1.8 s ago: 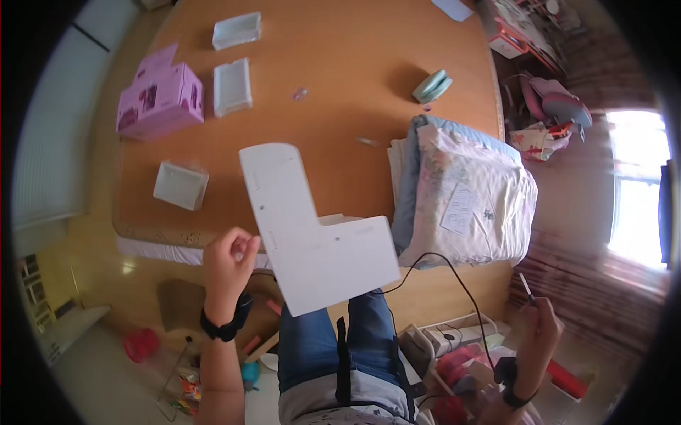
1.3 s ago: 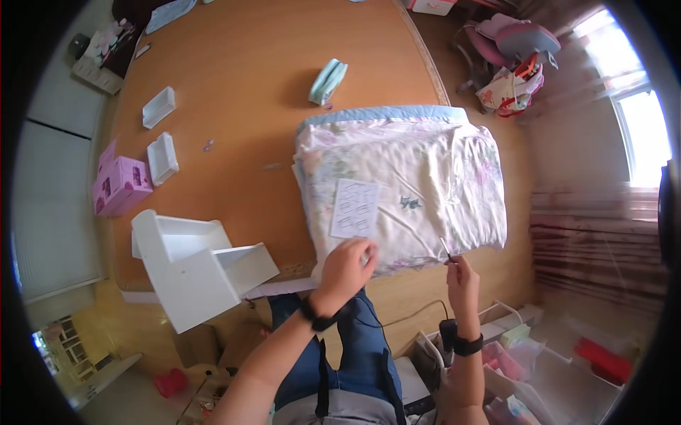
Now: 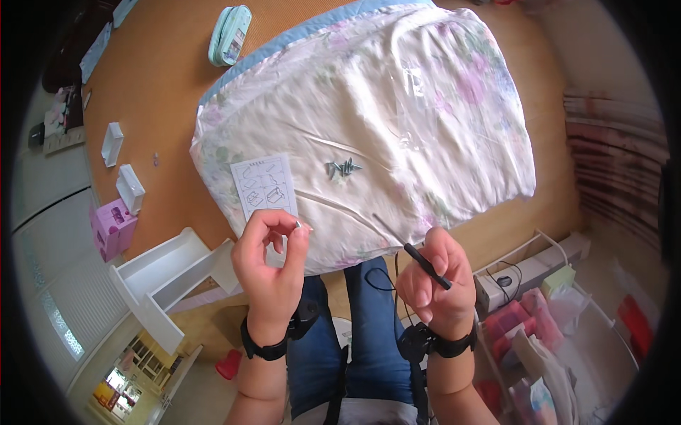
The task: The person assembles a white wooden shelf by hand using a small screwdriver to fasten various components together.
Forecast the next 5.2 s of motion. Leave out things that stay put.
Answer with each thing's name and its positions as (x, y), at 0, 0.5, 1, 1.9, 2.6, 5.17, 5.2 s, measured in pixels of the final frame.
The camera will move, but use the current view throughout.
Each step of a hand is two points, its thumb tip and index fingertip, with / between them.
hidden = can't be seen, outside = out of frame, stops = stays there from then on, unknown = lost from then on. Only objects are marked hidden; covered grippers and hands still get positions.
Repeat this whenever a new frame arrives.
white wooden shelf: (170, 282) (170, 282) (170, 282) (170, 282) (170, 282) (168, 301) (167, 302)
small black screwdriver: (415, 255) (392, 308) (173, 341) (117, 277) (113, 275) (104, 272) (104, 271)
small metal screw: (299, 224) (276, 286) (139, 349) (118, 268) (118, 266) hidden hidden
left hand: (300, 225)/(293, 225) (277, 286)/(269, 285) (140, 351)/(137, 350) (118, 270)/(117, 266) (118, 268)/(117, 265) (110, 277)/(106, 267) (109, 278)/(106, 268)
right hand: (434, 291)/(432, 264) (445, 321)/(423, 293) (157, 338)/(175, 330) (112, 274)/(117, 269) (112, 274)/(111, 270) (106, 271)/(101, 270) (106, 271)/(101, 270)

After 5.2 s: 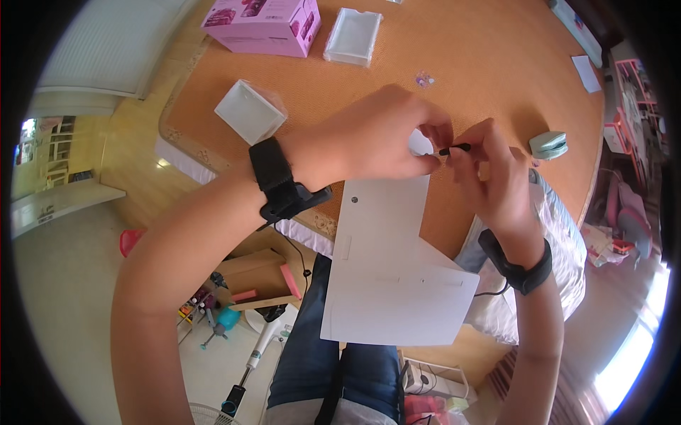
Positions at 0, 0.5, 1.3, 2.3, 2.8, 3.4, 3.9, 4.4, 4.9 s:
left hand: (436, 164)/(441, 142) (442, 159)/(439, 140) (440, 158)/(441, 144) (440, 149)/(440, 134) (443, 154)/(439, 136) (445, 154)/(440, 142) (453, 160)/(444, 147) (441, 165)/(444, 150) (438, 156)/(433, 144)
right hand: (450, 152)/(462, 148) (460, 155)/(472, 148) (460, 159)/(462, 148) (463, 154)/(456, 135) (460, 150)/(461, 138) (464, 150)/(468, 138) (456, 153)/(458, 144) (451, 151)/(464, 152) (449, 144)/(461, 149)

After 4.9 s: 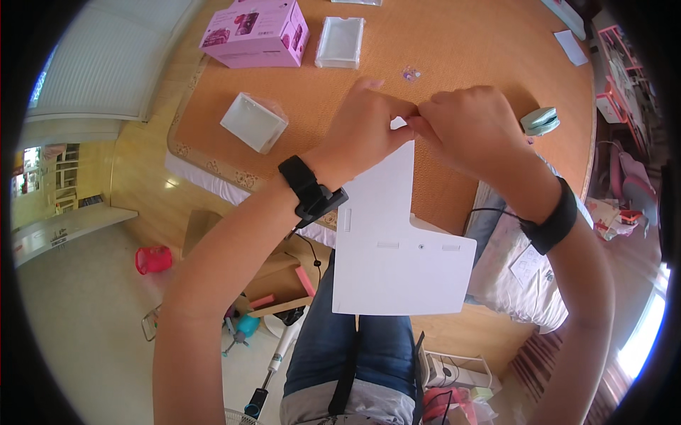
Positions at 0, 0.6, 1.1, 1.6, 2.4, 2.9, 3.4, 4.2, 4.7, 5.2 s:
right hand: (425, 121)/(438, 125) (436, 123)/(433, 120) (425, 120)/(431, 124) (433, 134)/(434, 137) (426, 117)/(440, 121) (433, 129)/(440, 126) (437, 134)/(441, 133) (436, 132)/(437, 125) (440, 133)/(440, 135) (440, 127)/(441, 127)

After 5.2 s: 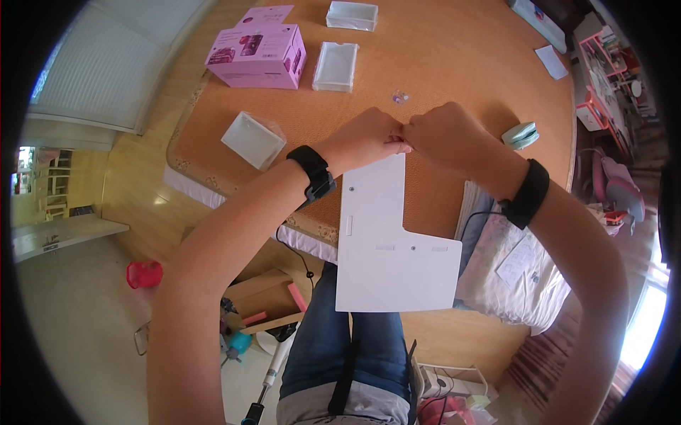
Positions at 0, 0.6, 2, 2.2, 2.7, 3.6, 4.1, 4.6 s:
small black screwdriver: hidden hidden hidden hidden (425, 146) (417, 137) (445, 142) (429, 146)
left hand: (407, 148)/(400, 147) (401, 146)/(389, 148) (396, 150)/(388, 154) (401, 152)/(395, 154) (401, 158)/(402, 138) (413, 147)/(413, 142) (396, 151)/(396, 129) (396, 153)/(396, 131)
right hand: (426, 144)/(427, 144) (423, 141)/(419, 141) (415, 147)/(415, 148) (422, 159)/(428, 161) (440, 158)/(448, 153) (429, 151)/(423, 137) (452, 150)/(456, 146) (440, 156)/(443, 148)

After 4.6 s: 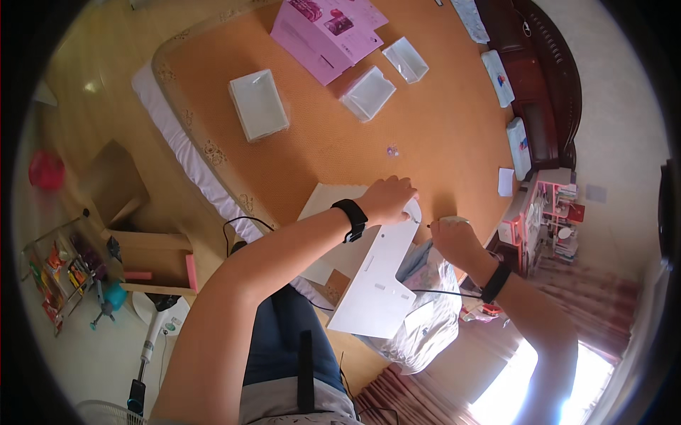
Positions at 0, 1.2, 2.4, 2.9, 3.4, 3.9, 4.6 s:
white wooden shelf: (367, 266) (366, 269) (366, 271) (370, 277) (354, 279) (349, 283) (361, 277)
small black screwdriver: (430, 225) (426, 221) hidden hidden (421, 211) (424, 210) (429, 218)
left hand: (402, 214)/(410, 198) (421, 226)/(417, 222) (429, 227)/(419, 225) (432, 224)/(417, 230) (418, 216)/(416, 210) (423, 215)/(420, 210) (423, 220)/(415, 217)
right hand: (434, 237)/(439, 233) (428, 227)/(433, 224) (409, 233)/(421, 219) (400, 244)/(410, 233) (380, 255)/(399, 238) (374, 268)/(394, 248) (394, 231)/(400, 234)

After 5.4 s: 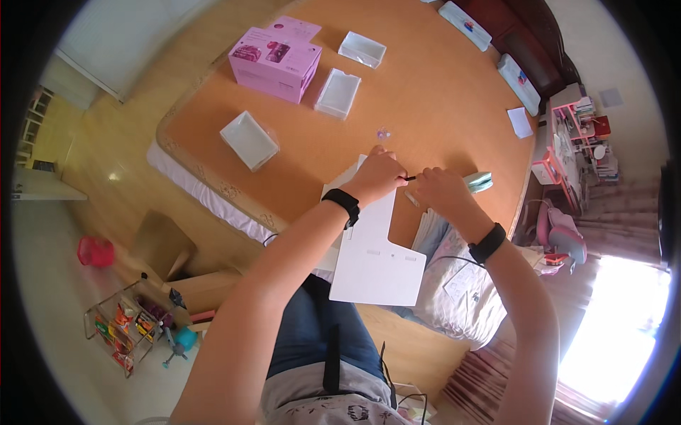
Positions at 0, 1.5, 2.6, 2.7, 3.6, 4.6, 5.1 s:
white wooden shelf: (371, 239) (363, 239) (361, 236) (360, 235) (355, 236) (359, 229) (367, 231)
small black screwdriver: (408, 178) (412, 174) hidden hidden hidden (391, 183) hidden
left hand: (402, 182)/(397, 182) (405, 182)/(399, 182) (398, 188)/(400, 188) (397, 187)/(399, 187) (382, 187)/(382, 191) (382, 192)/(380, 187) (388, 197)/(389, 192)
right hand: (421, 187)/(420, 182) (406, 179)/(421, 184) (402, 181)/(407, 190) (401, 184)/(406, 190) (392, 192)/(393, 189) (387, 197)/(382, 200) (395, 198)/(395, 201)

